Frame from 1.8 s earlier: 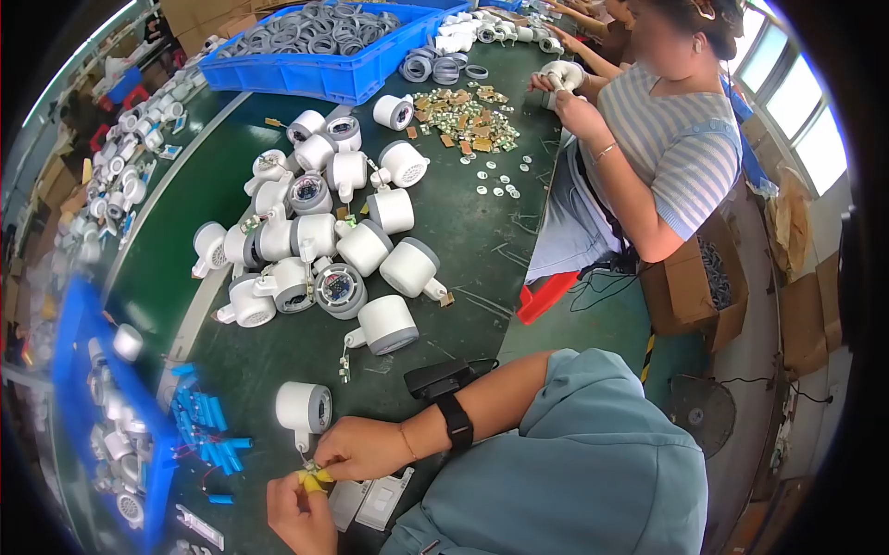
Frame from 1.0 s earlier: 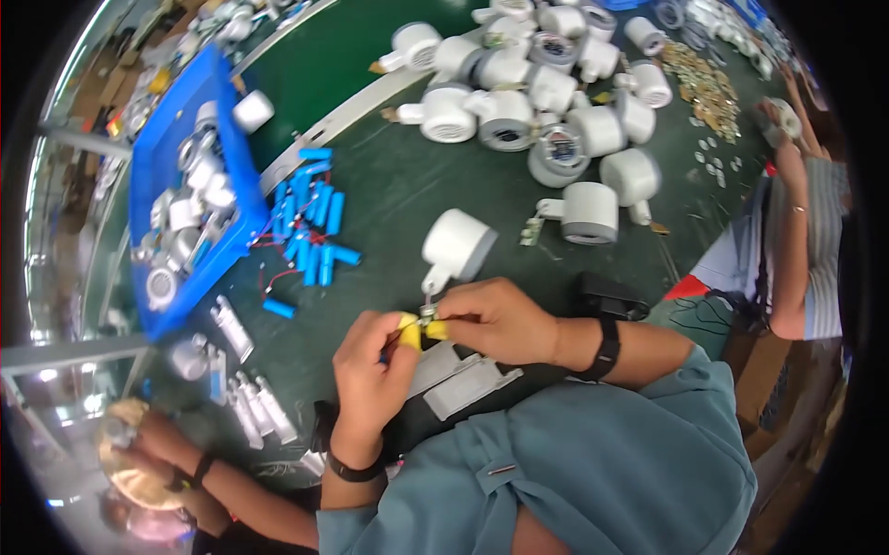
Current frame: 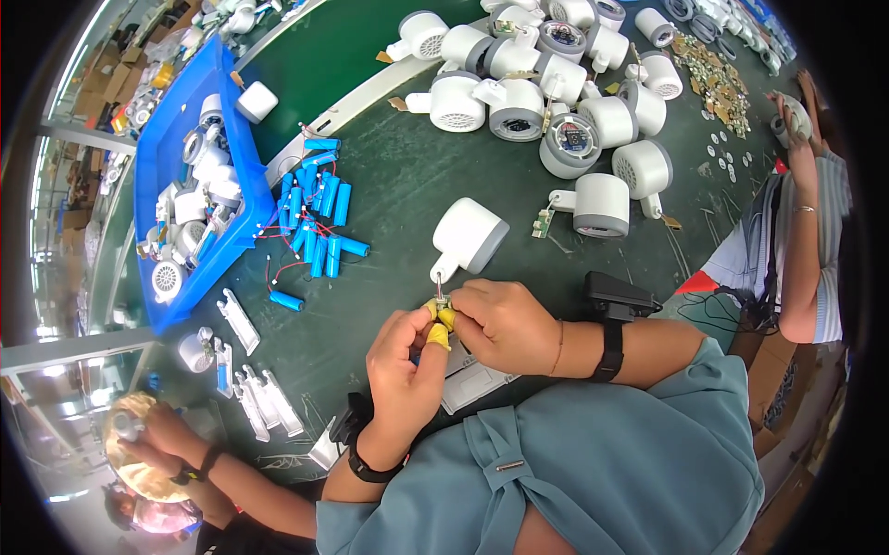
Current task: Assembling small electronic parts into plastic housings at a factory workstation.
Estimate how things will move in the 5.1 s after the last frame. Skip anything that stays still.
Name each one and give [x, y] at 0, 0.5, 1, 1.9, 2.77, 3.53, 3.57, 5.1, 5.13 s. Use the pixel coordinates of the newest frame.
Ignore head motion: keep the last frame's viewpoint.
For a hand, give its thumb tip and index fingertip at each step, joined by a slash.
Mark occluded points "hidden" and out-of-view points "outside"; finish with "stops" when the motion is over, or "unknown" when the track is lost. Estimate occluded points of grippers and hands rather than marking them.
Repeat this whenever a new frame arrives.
white fan head with wired circuit board: [469, 236] [465, 235] [448, 236] [482, 213] [460, 235] [186, 355] [173, 359] stops
white fan head with wired circuit board: [600, 204] [600, 204] [600, 204] [600, 204] [600, 204] [600, 204] [600, 204] [573, 202] [578, 199]
white plastic handle shell: [457, 358] [457, 358] [457, 358] [457, 358] [456, 337] [206, 383] [205, 383] [190, 378] [190, 378]
blue battery with wire: hidden hidden hidden [391, 288] [451, 337] [208, 383] [208, 383] [191, 380] [191, 380]
left hand: [438, 339]/[435, 317] [433, 325]/[428, 311] [422, 325]/[417, 309] [409, 394]/[386, 347] [457, 365]/[456, 323] [199, 390]/[187, 384] [215, 387]/[201, 378] [395, 345]/[389, 331] [395, 343]/[389, 330]
right hand: [456, 322]/[465, 319] [449, 330]/[462, 320] [438, 331]/[449, 318] [412, 310]/[403, 297] [513, 250]/[491, 232] [509, 262]/[487, 247] [511, 261]/[490, 247] [566, 250]/[566, 220] [573, 248]/[575, 217]

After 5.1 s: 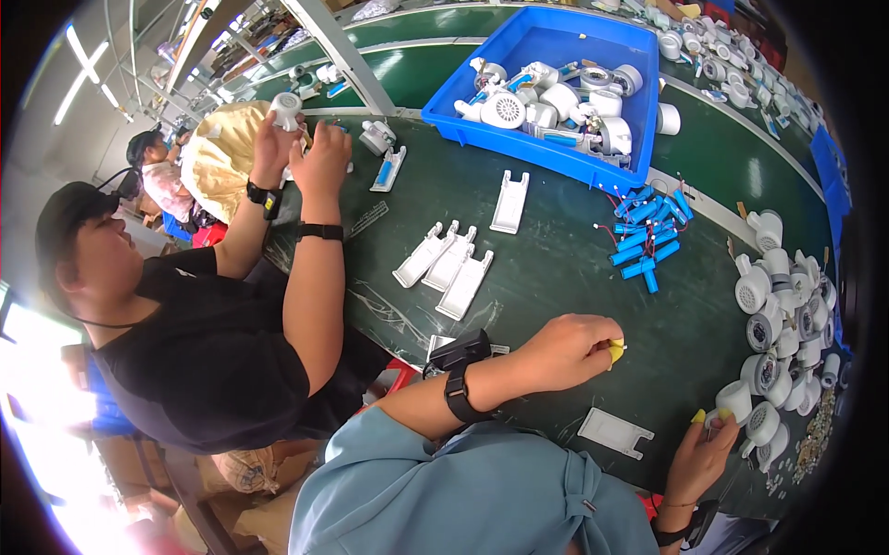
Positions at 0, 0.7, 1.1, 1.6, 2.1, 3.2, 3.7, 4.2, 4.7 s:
white fan head with wired circuit board: [733, 402] [727, 396] [703, 306] [694, 307] [691, 314] [692, 319] [701, 323] [709, 326] [715, 321]
blue battery with wire: hidden [582, 372] [588, 392] hidden hidden hidden hidden hidden hidden
small green circuit board: hidden hidden [653, 352] [637, 358] [629, 365] [612, 345] [622, 350] [629, 355] [646, 369]
left hand: [606, 354]/[612, 343] [592, 349]/[605, 342] [614, 354]/[631, 350] [617, 363]/[628, 357] [612, 373]/[622, 366] [605, 352]/[613, 348] [602, 359]/[619, 357] [605, 365]/[617, 362] [617, 381]/[639, 371]
right hand: [704, 423]/[723, 409] [682, 415]/[671, 401] [659, 364]/[640, 362] [639, 376]/[622, 381] [632, 382]/[630, 385] [614, 372]/[621, 375] [627, 371]/[629, 377] [635, 373]/[632, 384] [643, 379]/[630, 391]

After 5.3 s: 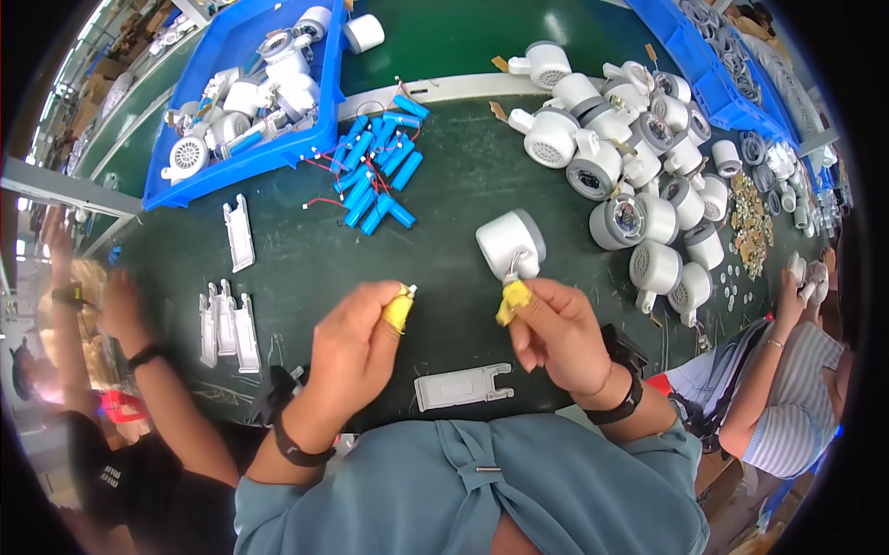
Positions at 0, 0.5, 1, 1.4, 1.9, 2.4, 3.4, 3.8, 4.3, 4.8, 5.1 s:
white fan head with wired circuit board: [510, 244] [590, 349] [538, 385] [538, 385] [538, 385] [538, 385] [750, 281] [740, 283] [759, 312] hidden hidden
small green circuit board: [511, 282] [517, 358] [518, 434] [505, 350] [449, 357] hidden hidden hidden hidden hidden hidden
left hand: [400, 324]/[416, 305] [485, 379]/[507, 363] [416, 395]/[437, 374] [441, 312]/[461, 298] [410, 383]/[430, 356] unknown
right hand: [518, 293]/[507, 318] [499, 404]/[495, 424] [525, 458]/[521, 472] [516, 369]/[494, 373] [480, 346]/[450, 336] [503, 272]/[490, 258] [702, 268]/[736, 246] [729, 279]/[751, 275] [649, 219]/[642, 188] [597, 222]/[604, 202] [644, 227]/[641, 195]

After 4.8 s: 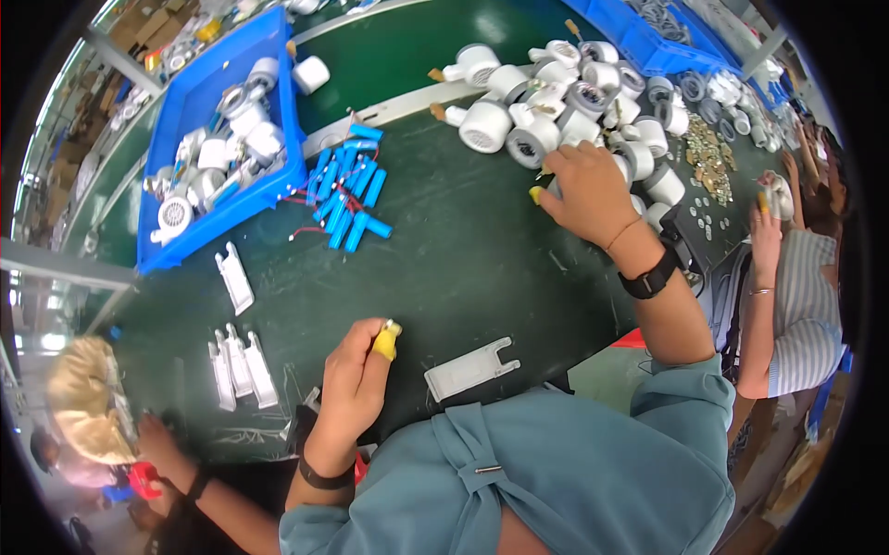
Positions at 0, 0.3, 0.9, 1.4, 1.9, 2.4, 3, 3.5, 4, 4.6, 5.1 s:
white fan head with wired circuit board: [563, 195] [556, 198] [483, 226] [500, 210] [464, 215] [467, 215] [469, 227] [468, 233] [468, 234] stops
left hand: [379, 354]/[385, 337] [386, 353]/[397, 340] [393, 352]/[396, 330] [394, 346]/[399, 330] [427, 330]/[432, 309] [455, 325]/[465, 305] [459, 325]/[464, 308] [455, 330]/[461, 314] [452, 329]/[453, 316] [454, 330]/[456, 318] [470, 338]/[472, 319]
right hand: [548, 192]/[549, 173] [589, 182]/[577, 154] [535, 232]/[518, 200] [529, 273]/[523, 267] [480, 288]/[453, 283] [485, 287]/[460, 287] [492, 314]/[475, 324] [489, 326]/[477, 333] [492, 324]/[484, 319] [490, 327]/[479, 323] [494, 324]/[481, 313]

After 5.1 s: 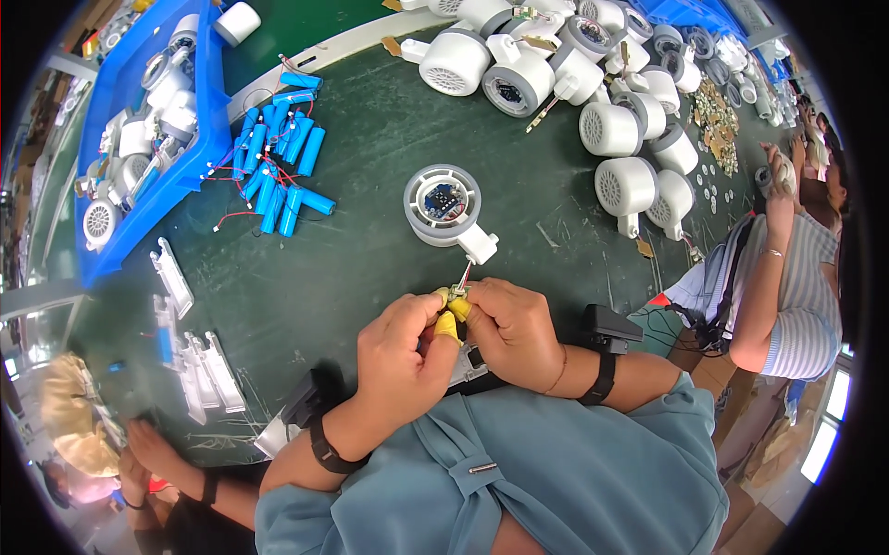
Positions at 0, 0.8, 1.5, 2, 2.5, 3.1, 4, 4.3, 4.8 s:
white plastic handle shell: [468, 365] [468, 365] [468, 365] [468, 365] [468, 365] [468, 365] [412, 372] stops
blue battery with wire: hidden hidden [397, 323] hidden hidden hidden [418, 367] stops
left hand: [441, 327]/[443, 305] [445, 314]/[443, 295] [375, 376]/[366, 342] [452, 316]/[446, 279] [460, 307]/[454, 285] [458, 317]/[449, 283] [401, 398]/[375, 353] [403, 395]/[376, 350] [402, 397]/[382, 352]
right hand: [471, 305]/[455, 293] [454, 323]/[461, 310] [479, 326]/[502, 316] [478, 309]/[487, 280] [478, 312]/[482, 283] [478, 318]/[483, 285] [458, 364]/[444, 356] [455, 364]/[445, 359] [452, 371]/[450, 369]

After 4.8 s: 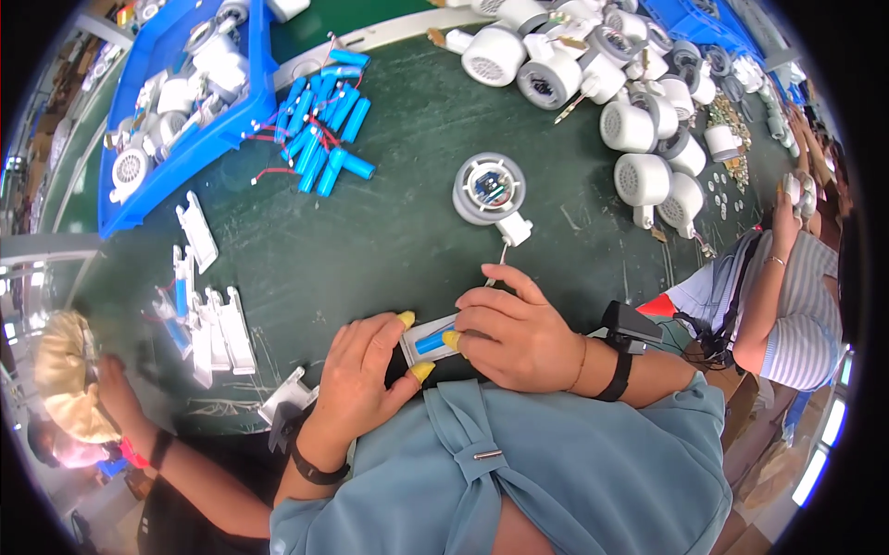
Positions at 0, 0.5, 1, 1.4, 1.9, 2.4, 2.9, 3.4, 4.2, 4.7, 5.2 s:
white fan head with wired circuit board: [489, 189] [482, 188] [468, 230] [161, 347] [102, 289] stops
white fan head with wired circuit board: [601, 79] [601, 79] [601, 79] [601, 79] [601, 79] [601, 79] [601, 79] [605, 80] [552, 150] [531, 162] [526, 174]
white fan head with brown tab: [549, 78] [549, 78] [549, 78] [549, 78] [549, 78] [549, 78] [549, 78] [549, 78] [376, 163] stops
white plastic handle shell: [431, 343] [480, 326] [471, 353] [258, 337] [129, 310] stops
white plastic handle shell: [285, 397] [285, 397] [285, 397] [285, 397] [285, 397] [411, 295] [421, 279] stops
blue battery with wire: [432, 341] [463, 333] [441, 344] [244, 334] [129, 316] stops
tangled bunch of blue batteries: hidden [327, 165] [327, 165] [327, 165] [327, 165] [327, 165] [316, 170] [324, 217] [275, 261] stops
left hand: [419, 370]/[406, 318] [473, 330]/[469, 279] [455, 342]/[464, 300] [113, 339]/[115, 319] [217, 376]/[204, 344] [370, 300]/[363, 259] [233, 206]/[236, 197] [229, 294]/[226, 276] [212, 253]/[207, 227] [373, 322]/[383, 304] [457, 279]/[463, 260]
right hand: [473, 343]/[471, 340] [481, 220]/[493, 144] [460, 272]/[460, 188] [450, 312]/[425, 258] [475, 294]/[452, 265] [479, 312]/[460, 286] [547, 185]/[537, 167] [570, 126]/[555, 132] [506, 211]/[486, 215] [494, 259]/[476, 262] [495, 281]/[484, 290]

